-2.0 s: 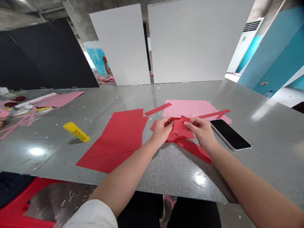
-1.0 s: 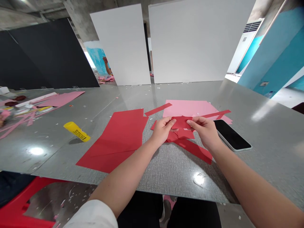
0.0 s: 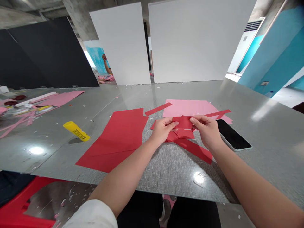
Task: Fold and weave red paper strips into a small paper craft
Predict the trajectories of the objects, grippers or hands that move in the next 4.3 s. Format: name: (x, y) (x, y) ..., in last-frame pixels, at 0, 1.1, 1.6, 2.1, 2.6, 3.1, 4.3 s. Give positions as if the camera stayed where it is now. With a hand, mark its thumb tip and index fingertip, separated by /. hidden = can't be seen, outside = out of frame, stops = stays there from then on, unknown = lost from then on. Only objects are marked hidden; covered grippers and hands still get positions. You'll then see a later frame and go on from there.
left hand: (179, 122)/(180, 120) (177, 119)/(178, 122) (175, 118)/(177, 120) (178, 122)/(178, 123) (179, 124)/(178, 120) (178, 123)/(179, 123) (180, 124)/(179, 126)
right hand: (191, 119)/(190, 119) (187, 121)/(188, 123) (186, 123)/(189, 125) (186, 122)/(189, 124) (188, 120)/(189, 122) (187, 121)/(189, 123) (191, 119)/(191, 121)

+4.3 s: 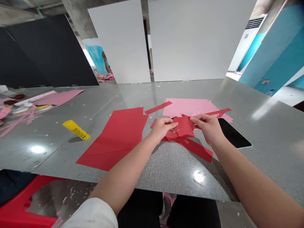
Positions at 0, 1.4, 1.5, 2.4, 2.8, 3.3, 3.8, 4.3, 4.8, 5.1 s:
small folded red paper piece: (183, 124) (181, 122) (181, 122) (183, 120) (178, 123) (181, 132) (186, 125) (182, 127) (183, 122) (180, 122)
left hand: (180, 123)/(179, 125) (178, 121)/(178, 122) (178, 121)/(179, 121) (178, 122)/(180, 123) (173, 117)/(174, 117) (178, 124)/(180, 126) (172, 116)/(174, 118) (180, 121)/(180, 122) (181, 124)/(180, 124) (174, 117)/(175, 116)
right hand: (191, 117)/(191, 120) (186, 122)/(188, 123) (187, 122)/(188, 123) (190, 118)/(190, 118) (183, 125)/(183, 124) (184, 123)/(184, 127) (190, 117)/(190, 121) (188, 120)/(187, 121) (190, 118)/(190, 119) (188, 119)/(190, 120)

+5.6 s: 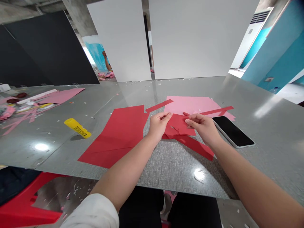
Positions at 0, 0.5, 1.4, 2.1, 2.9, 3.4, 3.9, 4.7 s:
small folded red paper piece: (177, 122) (182, 119) (182, 127) (182, 128) (182, 128) (182, 128) (182, 128) hidden
wide red paper strip: (196, 146) (196, 146) (197, 144) (190, 124) (184, 131) (173, 112) (185, 113) (181, 125)
left hand: (172, 114)/(173, 114) (177, 118)/(177, 121) (180, 144)/(179, 128) (179, 117)/(181, 118) (180, 120)/(181, 121) (161, 110)/(159, 110) (177, 119)/(174, 107) (179, 118)/(179, 113)
right hand: (186, 120)/(187, 121) (189, 117)/(191, 118) (195, 146)/(189, 137) (193, 125)/(190, 123) (188, 118)/(188, 119) (190, 121)/(191, 121) (200, 113)/(198, 113) (185, 123)/(184, 114)

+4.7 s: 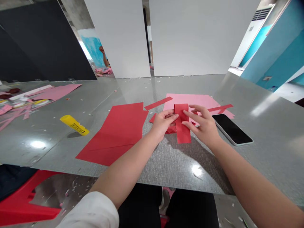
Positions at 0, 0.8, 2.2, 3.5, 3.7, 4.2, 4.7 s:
wide red paper strip: (182, 122) (180, 131) (181, 126) (183, 122) (186, 125) stops
left hand: (179, 115)/(179, 111) (177, 113)/(177, 112) (179, 113)/(179, 111) (180, 119)/(181, 119) (182, 121)/(182, 119) stops
right hand: (186, 121)/(185, 111) (181, 125)/(181, 129) (184, 124)/(184, 125) (186, 120)/(186, 119) (187, 120)/(187, 119) (187, 120)/(185, 117) (189, 121)/(188, 119)

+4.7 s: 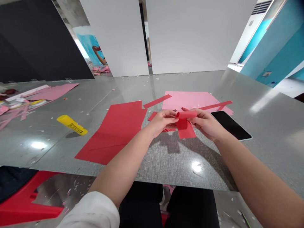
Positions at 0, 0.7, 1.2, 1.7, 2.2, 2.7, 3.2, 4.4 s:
wide red paper strip: (186, 124) (178, 115) (178, 114) (178, 115) (178, 114) (178, 114) (181, 114) (183, 112)
left hand: (179, 120)/(180, 116) (175, 112)/(172, 104) (182, 117)/(181, 114) (183, 118)/(182, 116) (183, 116)/(182, 112) (183, 117)/(182, 113) (179, 112)/(179, 111) (178, 112)/(177, 110)
right hand: (188, 118)/(187, 116) (185, 117)/(187, 115) (186, 116)/(187, 114) (186, 116)/(187, 116) (187, 115)/(190, 116) (187, 115)/(189, 112) (189, 114)/(191, 113) (194, 111)/(196, 109)

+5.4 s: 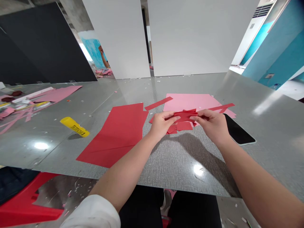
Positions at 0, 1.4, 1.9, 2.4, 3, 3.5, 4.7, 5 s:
left hand: (180, 117)/(181, 116) (179, 114)/(180, 114) (179, 114)/(180, 113) (179, 114)/(181, 114) (178, 113)/(180, 117) (179, 113)/(180, 117) (180, 118)/(179, 121) (177, 119)/(177, 121)
right hand: (191, 117)/(194, 119) (192, 115)/(194, 112) (192, 115)/(194, 115) (192, 115)/(194, 115) (192, 115)/(193, 115) (193, 112)/(191, 117) (189, 117)/(195, 122) (188, 118)/(192, 122)

